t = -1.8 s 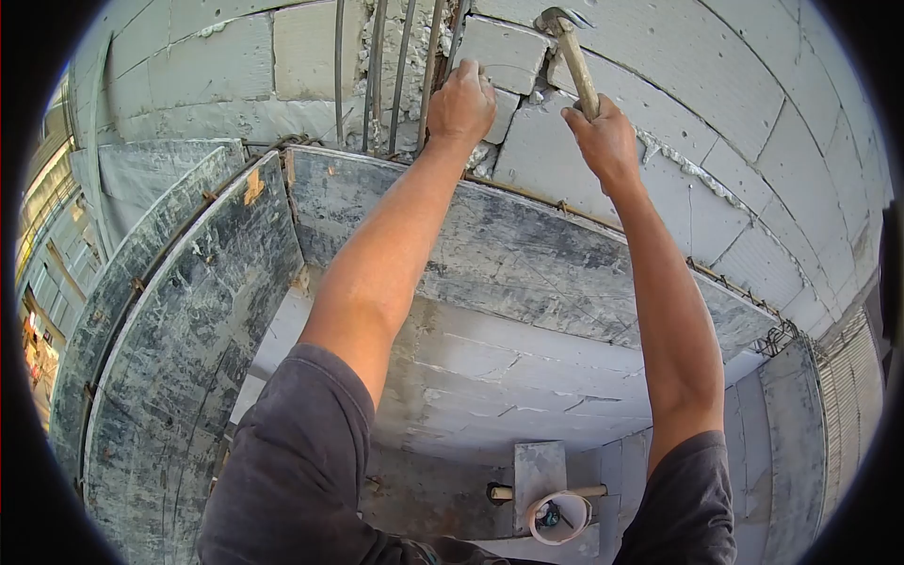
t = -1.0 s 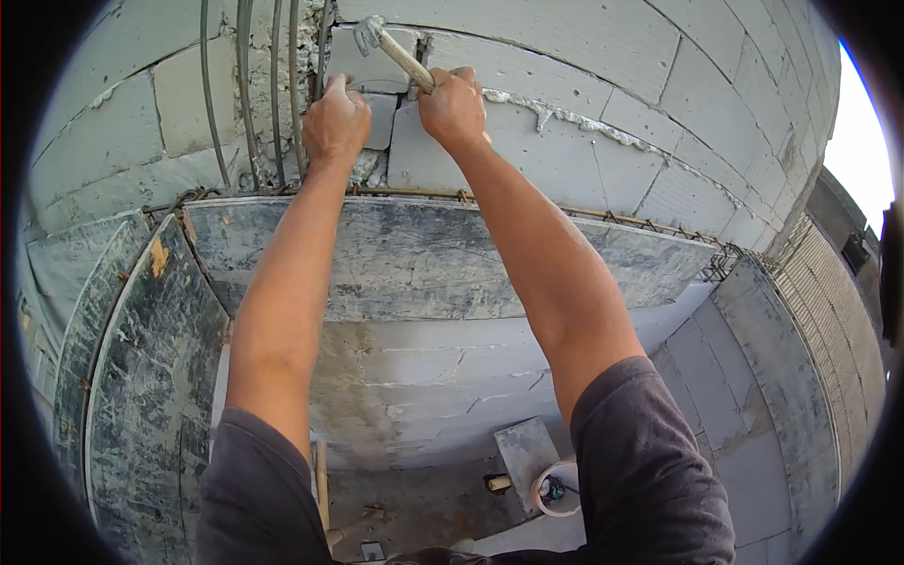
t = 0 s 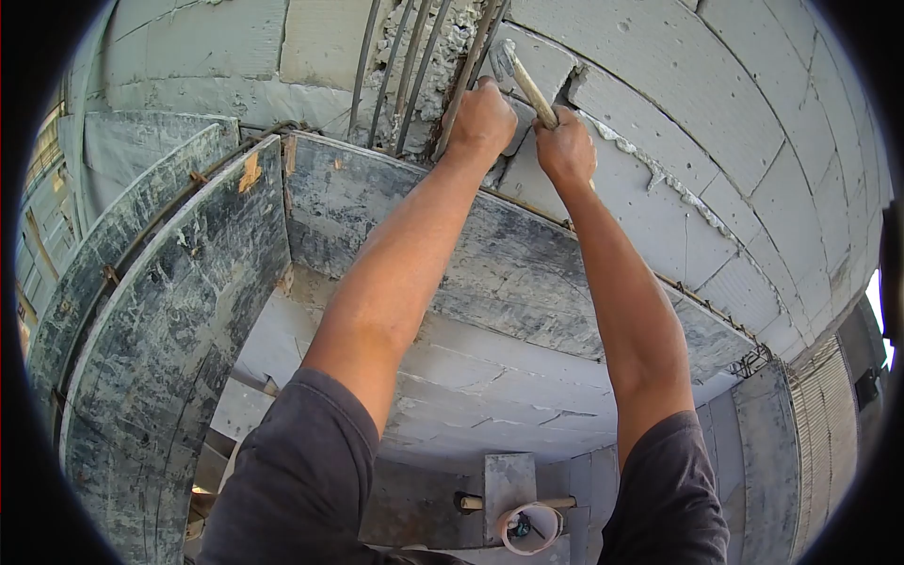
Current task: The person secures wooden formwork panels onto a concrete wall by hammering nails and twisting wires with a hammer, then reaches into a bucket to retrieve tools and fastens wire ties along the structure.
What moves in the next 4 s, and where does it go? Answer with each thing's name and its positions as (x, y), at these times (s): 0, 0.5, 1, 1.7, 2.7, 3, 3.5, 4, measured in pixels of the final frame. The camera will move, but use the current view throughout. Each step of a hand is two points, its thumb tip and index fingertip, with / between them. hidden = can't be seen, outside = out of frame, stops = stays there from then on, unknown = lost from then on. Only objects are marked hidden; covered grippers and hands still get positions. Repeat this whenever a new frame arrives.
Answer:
claw hammer with wooden handle: (527, 82) (527, 75) (526, 78) (521, 87) (527, 46) (511, 68) (506, 81) (518, 76)
left hand: (499, 100)/(487, 100) (493, 120)/(487, 118) (499, 122)/(489, 120) (517, 115)/(490, 122) (510, 91)/(489, 112) (509, 96)/(490, 111) (496, 118)/(490, 117) (509, 105)/(497, 111)
right hand: (539, 125)/(551, 121) (524, 113)/(531, 114) (514, 123)/(509, 114) (516, 130)/(511, 121) (526, 83)/(527, 76) (530, 109)/(530, 101) (521, 127)/(516, 119) (517, 107)/(518, 99)

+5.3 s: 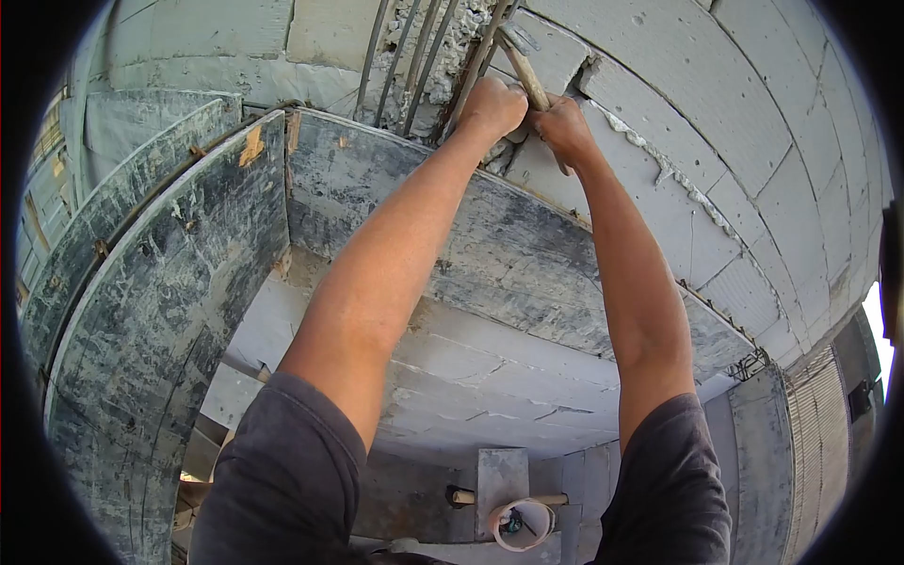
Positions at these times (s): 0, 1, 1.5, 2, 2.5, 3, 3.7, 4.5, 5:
claw hammer with wooden handle: (524, 71) (568, 73) (538, 78) (544, 77) (531, 71) (535, 65) (535, 69) (544, 73) (545, 74)
left hand: (519, 91)/(505, 99) (516, 105)/(515, 104) (517, 96)/(517, 103) (510, 106)/(507, 110) (506, 106)/(503, 93) (509, 101)/(510, 99) (522, 78)/(526, 81) (523, 95)/(513, 106) (523, 103)/(504, 93)
right hand: (526, 116)/(525, 113) (540, 108)/(539, 105) (525, 120)/(523, 115) (526, 115)/(524, 111) (524, 109)/(526, 101) (532, 104)/(531, 96) (530, 109)/(529, 101) (535, 115)/(530, 113) (537, 114)/(534, 109)

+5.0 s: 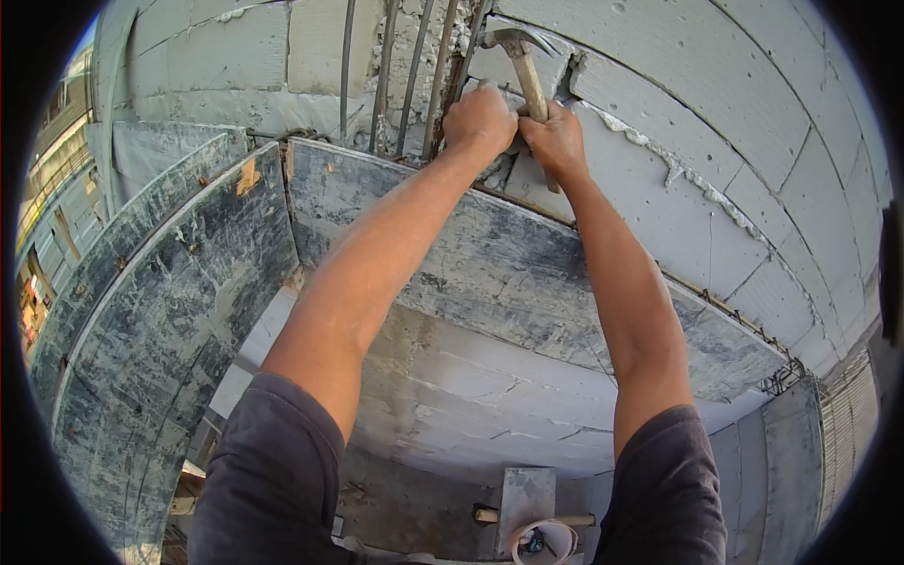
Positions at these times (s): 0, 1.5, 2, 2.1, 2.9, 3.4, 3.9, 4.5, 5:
claw hammer with wooden handle: (528, 79) (531, 82) (568, 59) (541, 93) (537, 80) (539, 95) (526, 104) (632, 202) (629, 199)
left hand: (508, 112)/(490, 104) (503, 127)/(497, 127) (508, 135)/(503, 133) (512, 135)/(505, 131) (514, 135)/(507, 130) (515, 134)/(508, 131) (511, 138)/(503, 133) (497, 133)/(498, 128) (488, 126)/(496, 114)
right hand: (524, 121)/(523, 117) (521, 121)/(517, 116) (553, 110)/(577, 120) (554, 123)/(579, 128) (546, 124)/(572, 133) (552, 137)/(574, 140) (550, 137)/(570, 138) (615, 230)/(627, 246) (618, 237)/(629, 249)

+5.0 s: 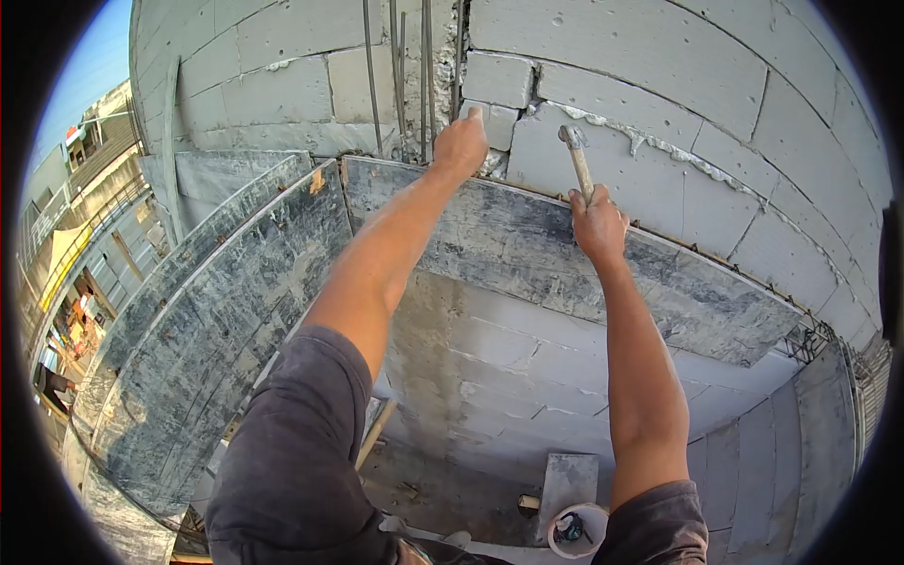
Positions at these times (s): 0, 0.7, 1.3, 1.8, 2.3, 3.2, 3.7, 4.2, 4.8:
left hand: (473, 133)/(480, 123) (493, 141)/(485, 132) (478, 137)/(477, 134) (463, 163)/(457, 156) (438, 245)/(445, 246) (441, 305)/(450, 298) (451, 288)/(455, 292) (461, 284)/(462, 291) (477, 281)/(477, 288)

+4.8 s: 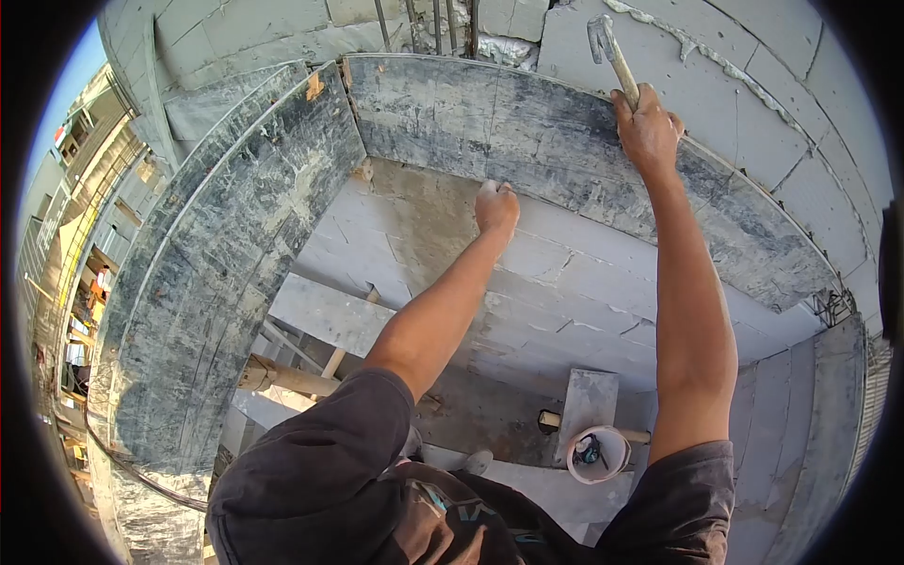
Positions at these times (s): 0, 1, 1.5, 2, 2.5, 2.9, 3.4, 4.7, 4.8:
left hand: (506, 184)/(506, 191) (485, 184)/(491, 192) (479, 171)/(482, 177) (501, 181)/(501, 187) (496, 186)/(500, 193) (475, 176)/(481, 182) (500, 186)/(501, 193) (477, 178)/(479, 182) (481, 184)/(483, 189)

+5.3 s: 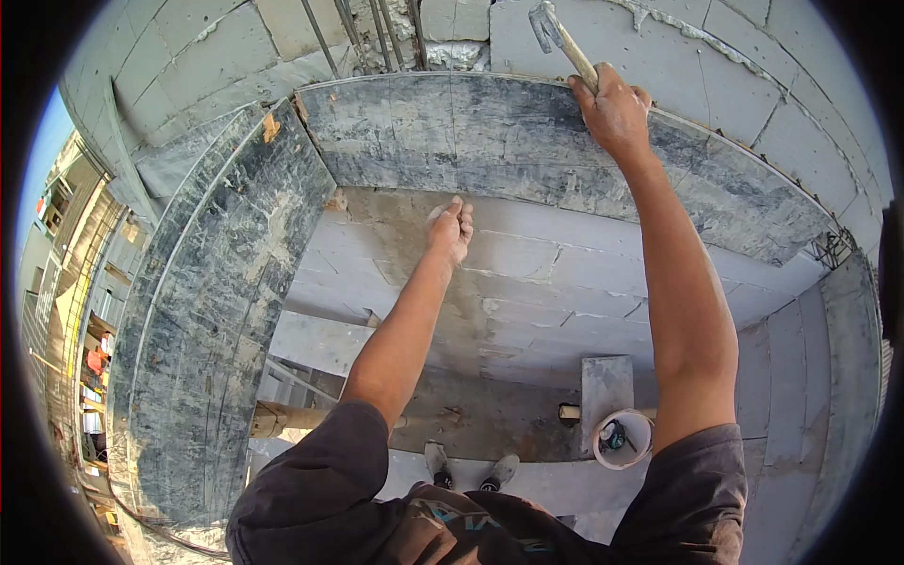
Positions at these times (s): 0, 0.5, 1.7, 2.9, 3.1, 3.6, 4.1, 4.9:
claw hammer with wooden handle: (568, 48) (568, 46) (566, 47) (582, 47) (609, 90) (462, 263) (485, 232) (469, 254)
left hand: (460, 197)/(462, 202) (447, 182)/(451, 186) (446, 184)/(451, 195) (460, 194)/(471, 194) (459, 212)/(460, 215) (464, 114)/(460, 65) stops
right hand: (573, 83)/(594, 90) (574, 82)/(595, 92) (575, 83)/(595, 90) (577, 77)/(600, 88) (574, 131)/(594, 140) (470, 277)/(486, 271) (481, 253)/(491, 254) (480, 250)/(486, 247)

